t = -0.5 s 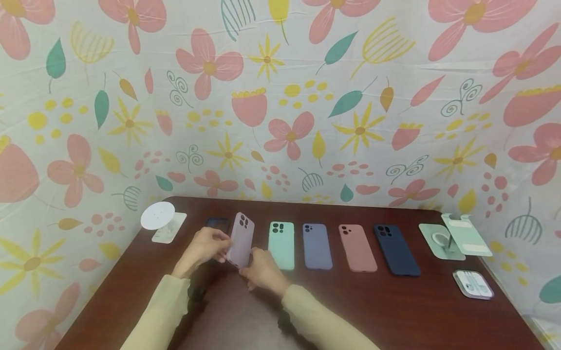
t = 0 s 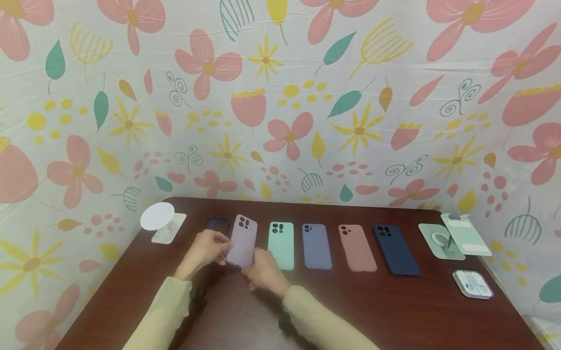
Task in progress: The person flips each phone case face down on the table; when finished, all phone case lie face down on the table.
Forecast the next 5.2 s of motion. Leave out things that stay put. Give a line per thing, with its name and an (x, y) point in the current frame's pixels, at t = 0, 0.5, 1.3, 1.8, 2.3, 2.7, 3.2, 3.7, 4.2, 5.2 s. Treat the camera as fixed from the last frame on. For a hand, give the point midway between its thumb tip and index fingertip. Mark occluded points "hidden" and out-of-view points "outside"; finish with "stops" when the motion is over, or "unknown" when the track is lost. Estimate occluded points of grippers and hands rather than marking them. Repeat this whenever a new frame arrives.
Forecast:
left hand: (239, 246) (241, 252) (243, 257) (231, 244) (212, 245) (208, 246) (210, 247) (210, 248) (214, 247) (216, 247)
right hand: (256, 269) (260, 268) (262, 268) (246, 254) (227, 258) (226, 256) (227, 257) (228, 254) (228, 252) (220, 248)

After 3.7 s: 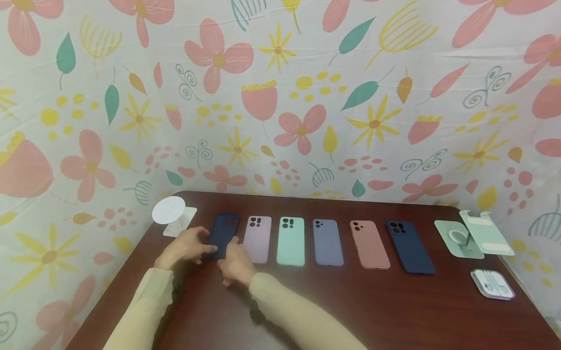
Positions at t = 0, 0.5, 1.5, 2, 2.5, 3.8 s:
right hand: (238, 250) (239, 247) (231, 243) (229, 247) (227, 251) (233, 250)

